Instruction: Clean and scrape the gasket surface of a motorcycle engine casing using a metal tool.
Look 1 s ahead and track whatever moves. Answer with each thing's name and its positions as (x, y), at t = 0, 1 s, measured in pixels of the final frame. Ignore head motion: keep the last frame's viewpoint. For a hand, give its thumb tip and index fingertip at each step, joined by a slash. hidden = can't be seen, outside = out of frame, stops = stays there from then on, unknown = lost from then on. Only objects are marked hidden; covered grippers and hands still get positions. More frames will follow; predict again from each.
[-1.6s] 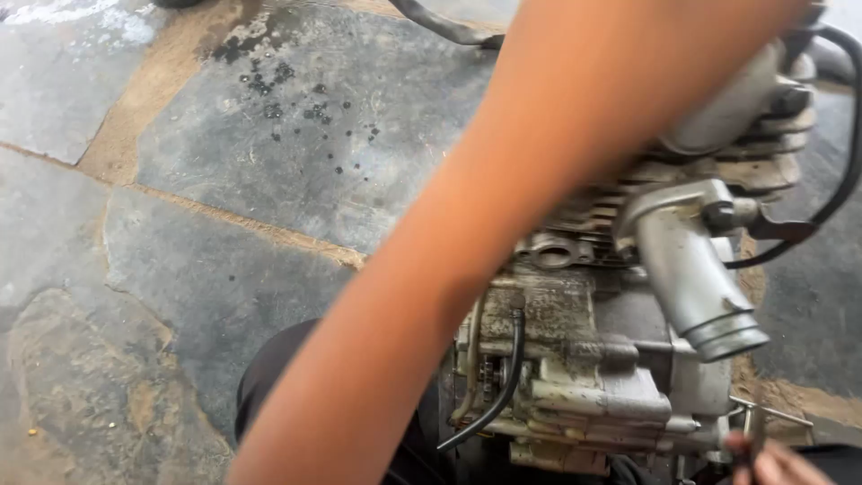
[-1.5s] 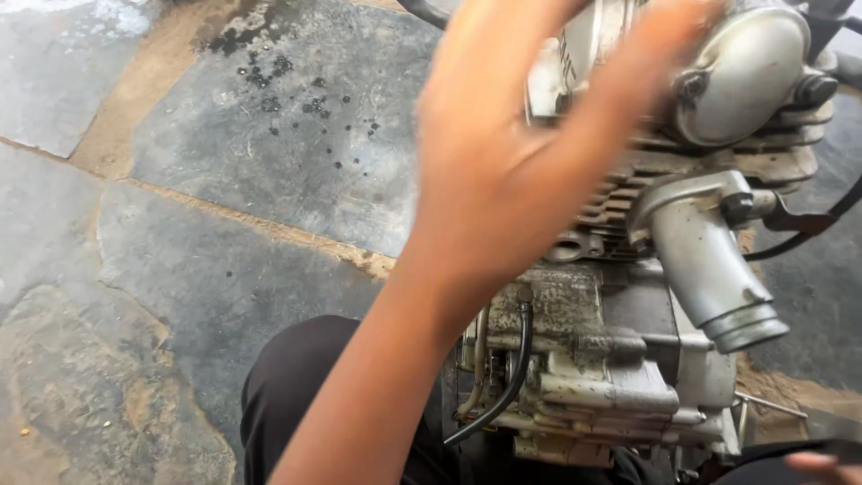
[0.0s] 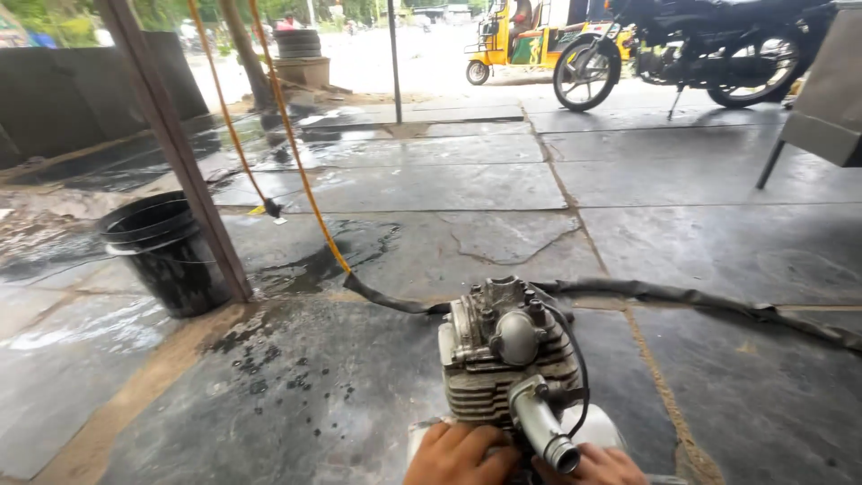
left hand: (505, 458)/(504, 448) outside/(532, 473)
right hand: (560, 478)/(543, 463) outside

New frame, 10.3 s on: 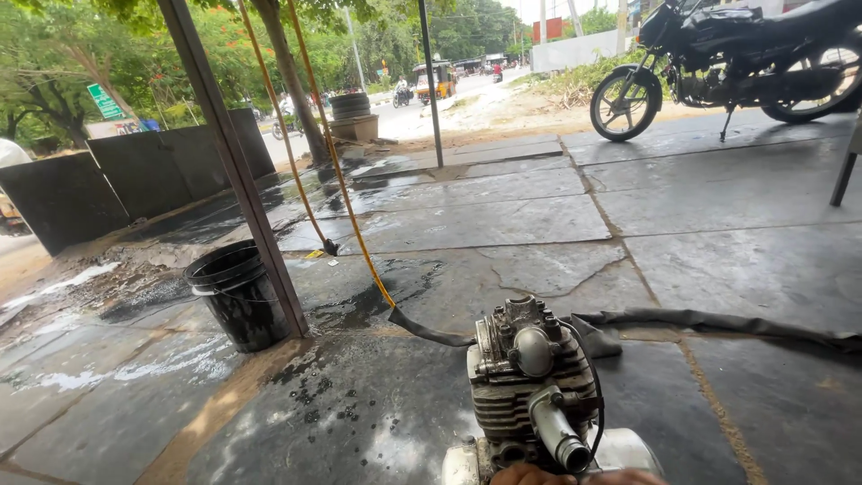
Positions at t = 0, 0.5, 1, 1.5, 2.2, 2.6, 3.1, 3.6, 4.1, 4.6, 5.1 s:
thin dark hacksaw blade: hidden (623, 462) (678, 465) outside (728, 462) (718, 480) (696, 449) (709, 481) outside (710, 442) (694, 448)
left hand: (577, 466)/(564, 461) (560, 472)/(562, 456) (554, 478)/(524, 429) (528, 458)/(499, 409) (515, 443)/(488, 401) (544, 462)/(520, 411) (567, 450)/(539, 411) (554, 451)/(526, 414) (558, 454)/(534, 416) (539, 454)/(512, 416) (547, 456)/(524, 419)
right hand: (633, 472)/(614, 455) (629, 466)/(614, 446) (668, 479)/(653, 461) (666, 462)/(660, 463) (753, 470)/(749, 467) outside/(714, 481) (698, 453)/(697, 449) (691, 484)/(690, 479) outside (712, 445)/(715, 449) (685, 455)/(685, 452)

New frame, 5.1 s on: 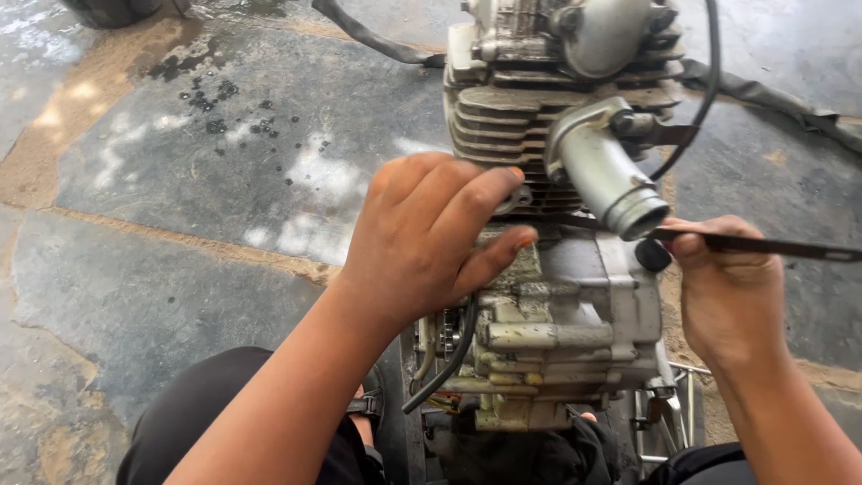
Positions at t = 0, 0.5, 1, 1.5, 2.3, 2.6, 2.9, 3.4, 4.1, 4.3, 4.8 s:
thin dark hacksaw blade: (700, 238) (715, 237) (715, 207) (710, 237) (762, 211) (736, 220) (715, 215) (729, 210) (729, 218) (720, 232) (702, 232)
left hand: (532, 232)/(511, 174) (515, 167)/(476, 118) (461, 185)/(417, 131) (430, 202)/(394, 137) (440, 210)/(408, 150) (459, 207)/(430, 153) (477, 204)/(444, 154) (486, 204)/(457, 155) (488, 207)/(463, 150) (484, 215)/(459, 161) (488, 219)/(462, 163)
right hand: (683, 245)/(685, 242) (679, 241)/(681, 242) (698, 212)/(702, 204) (776, 230)/(790, 237) (775, 224)/(781, 230) (765, 215)/(799, 215) (743, 209)/(781, 208) (786, 212)/(807, 214) (790, 219)/(814, 222) (785, 224)/(822, 227) (772, 223)/(814, 230)

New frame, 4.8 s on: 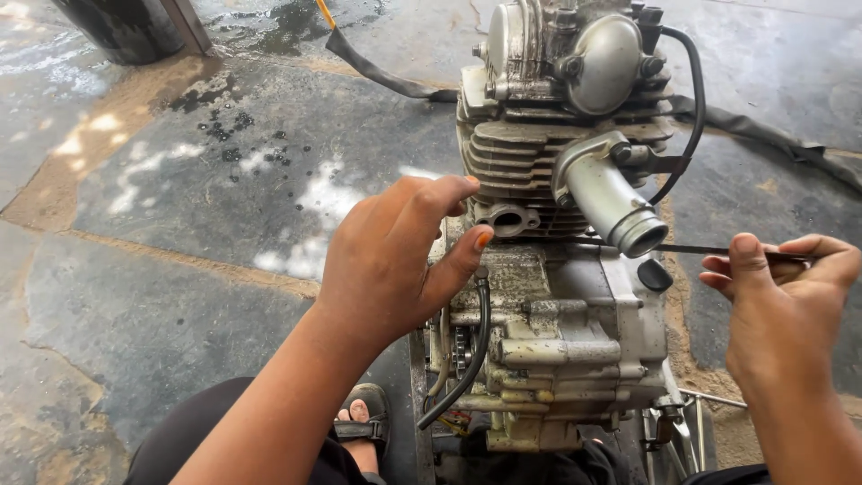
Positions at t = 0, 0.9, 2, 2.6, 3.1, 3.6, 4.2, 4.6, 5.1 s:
thin dark hacksaw blade: (687, 249) (658, 220) (665, 238) (692, 243) (691, 244) (696, 261) (668, 257) (694, 255) (673, 255)
left hand: (487, 233)/(464, 183) (499, 231)/(485, 179) (472, 232)/(452, 187) (486, 241)/(465, 191) (486, 243)/(467, 193) (480, 231)/(459, 183) (476, 234)/(456, 185) (483, 236)/(456, 187) (487, 240)/(469, 190)
right hand: (750, 240)/(788, 247) (712, 203)/(737, 207) (728, 224)/(762, 225) (761, 241)/(806, 242) (770, 252)/(792, 260) (778, 262)/(800, 269) (738, 273)/(762, 273) (762, 257)/(793, 270) (747, 270)/(784, 273)

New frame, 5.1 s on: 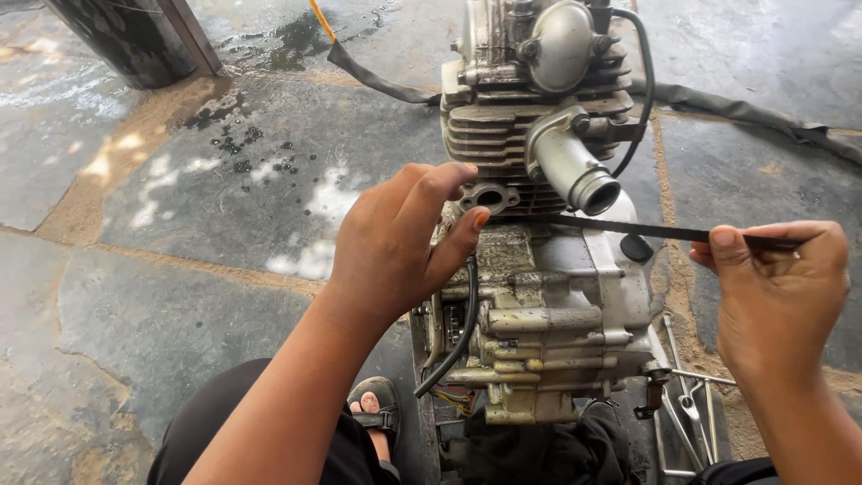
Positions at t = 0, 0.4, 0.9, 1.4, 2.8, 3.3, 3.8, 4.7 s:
thin dark hacksaw blade: (660, 232) (632, 235) (646, 229) (605, 246) (628, 220) (649, 224) (610, 251) (605, 237)
left hand: (482, 214)/(465, 170) (485, 208)/(478, 172) (485, 203)/(471, 164) (483, 211)/(471, 173) (494, 232)/(487, 190) (483, 215)/(476, 176) (493, 160)/(477, 125) (269, 124)/(265, 122)
right hand: (726, 241)/(760, 242) (686, 243)/(691, 238) (684, 233)/(696, 229) (623, 264)/(640, 244) (610, 224)/(636, 229) (611, 233)/(654, 235) (580, 265)/(618, 262) (609, 239)/(642, 234)

